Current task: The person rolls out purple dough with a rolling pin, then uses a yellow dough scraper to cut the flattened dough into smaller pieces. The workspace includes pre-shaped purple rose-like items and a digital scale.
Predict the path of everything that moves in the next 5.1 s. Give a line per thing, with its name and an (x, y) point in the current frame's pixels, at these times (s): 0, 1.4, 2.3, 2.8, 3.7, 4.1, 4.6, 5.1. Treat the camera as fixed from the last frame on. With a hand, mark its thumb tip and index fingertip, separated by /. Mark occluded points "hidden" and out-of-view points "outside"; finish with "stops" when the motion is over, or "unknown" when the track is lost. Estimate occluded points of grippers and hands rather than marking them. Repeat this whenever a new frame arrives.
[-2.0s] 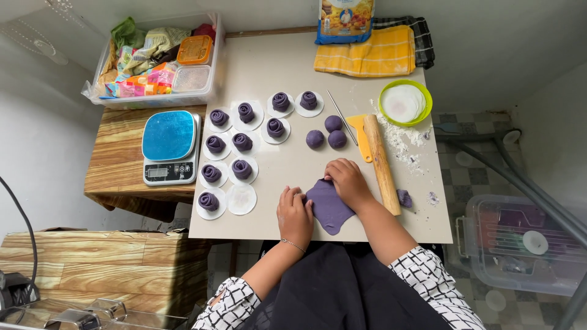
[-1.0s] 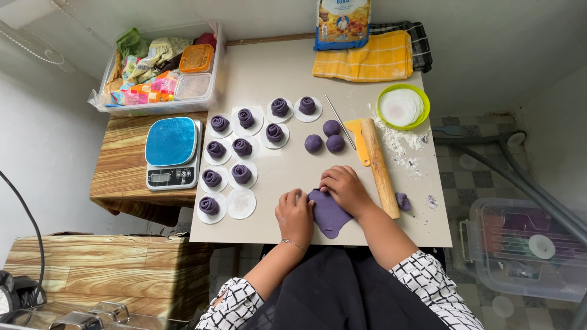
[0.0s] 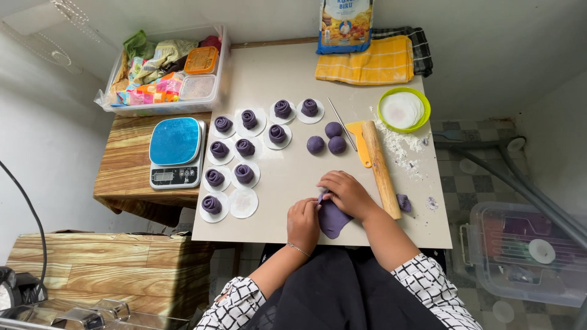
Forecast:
flat purple dough sheet: (332, 216) (343, 204) (354, 195) (355, 202) (326, 207) stops
left hand: (319, 203)/(317, 206) (337, 213)/(336, 202) (359, 213)/(360, 200) (349, 203)/(356, 193) (316, 175)/(311, 177) (318, 166)/(313, 172) (320, 170)/(310, 174) (308, 183)/(305, 178)
right hand: (321, 194)/(319, 186) (341, 192)/(329, 194) (357, 189)/(347, 197) (369, 192)/(358, 192) (335, 181)/(335, 184) (334, 179)/(336, 183) (338, 191)/(343, 185) (341, 188)/(348, 190)

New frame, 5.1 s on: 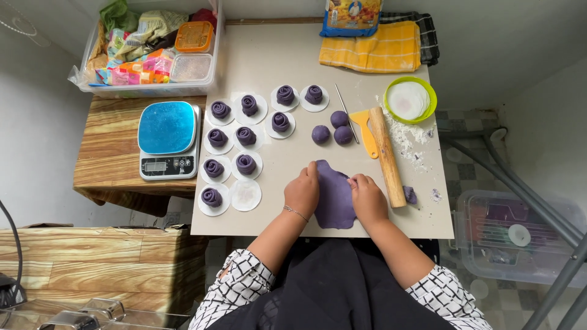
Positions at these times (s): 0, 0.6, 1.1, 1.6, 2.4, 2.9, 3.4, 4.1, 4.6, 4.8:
left hand: (315, 176)/(311, 171) (313, 179)/(306, 172) (313, 180)/(305, 179) (333, 204)/(322, 180) (325, 198)/(312, 176) (336, 199)/(332, 174) (343, 195)/(343, 172) (327, 211)/(311, 186) (337, 221)/(305, 181) (333, 215)/(305, 182)
right hand: (348, 181)/(354, 183) (350, 180)/(356, 186) (355, 180)/(364, 184) (333, 205)/(338, 179) (345, 195)/(347, 176) (349, 196)/(352, 175) (338, 204)/(344, 176) (406, 202)/(412, 187) (407, 197)/(412, 190) (410, 197)/(413, 194)

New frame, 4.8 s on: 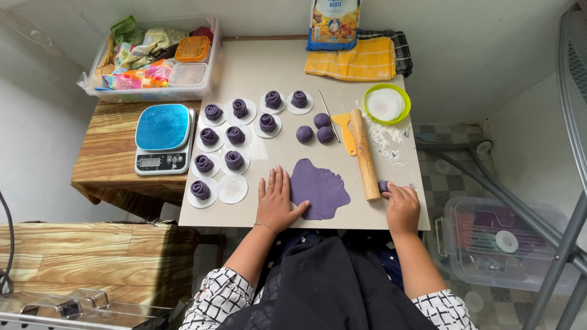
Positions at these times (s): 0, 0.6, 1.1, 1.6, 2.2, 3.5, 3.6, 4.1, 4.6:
purple dough scrap: (384, 187) (389, 184) (389, 179) (390, 186) (392, 185) (383, 174) stops
right hand: (386, 190)/(388, 187) (391, 188)/(393, 183) (385, 190)/(386, 184) (395, 189)/(395, 185) (390, 190)/(395, 182) (382, 178)/(387, 170) (381, 178)/(388, 169) (387, 179)/(389, 172) (390, 183)/(387, 178)

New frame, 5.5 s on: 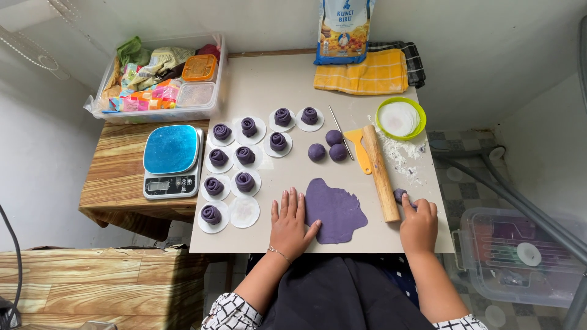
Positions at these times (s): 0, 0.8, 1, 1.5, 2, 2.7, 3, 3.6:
right hand: (412, 212)/(404, 198) (378, 201)/(374, 202) (347, 202)/(345, 206) (346, 205)/(339, 210) (342, 206)/(342, 195) (345, 206)/(334, 200) (339, 211)/(336, 204) (341, 210)/(338, 206)

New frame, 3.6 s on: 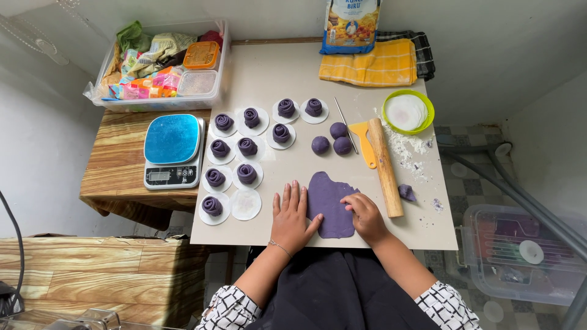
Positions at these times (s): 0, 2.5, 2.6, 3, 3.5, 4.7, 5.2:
right hand: (345, 205)/(341, 201) (353, 192)/(356, 191) (354, 192)/(359, 191) (364, 186)/(361, 185) (336, 207)/(337, 206) stops

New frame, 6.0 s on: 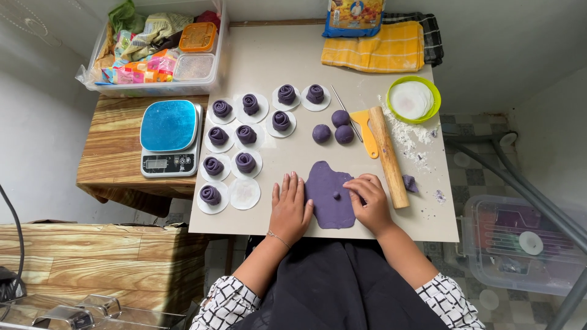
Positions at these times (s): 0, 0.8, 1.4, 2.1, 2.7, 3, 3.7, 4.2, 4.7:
yellow dough scraper: (366, 131) (366, 131) (366, 131) (364, 124) (387, 171) (370, 190) (355, 192) (361, 191) (380, 192)
right hand: (350, 188)/(342, 188) (354, 193)/(338, 192) (369, 171)/(370, 158) (374, 146)/(374, 143) (402, 160)/(405, 162) (369, 186)/(372, 188) (350, 187)/(354, 192) (358, 184)/(360, 193) (380, 183)/(382, 191)

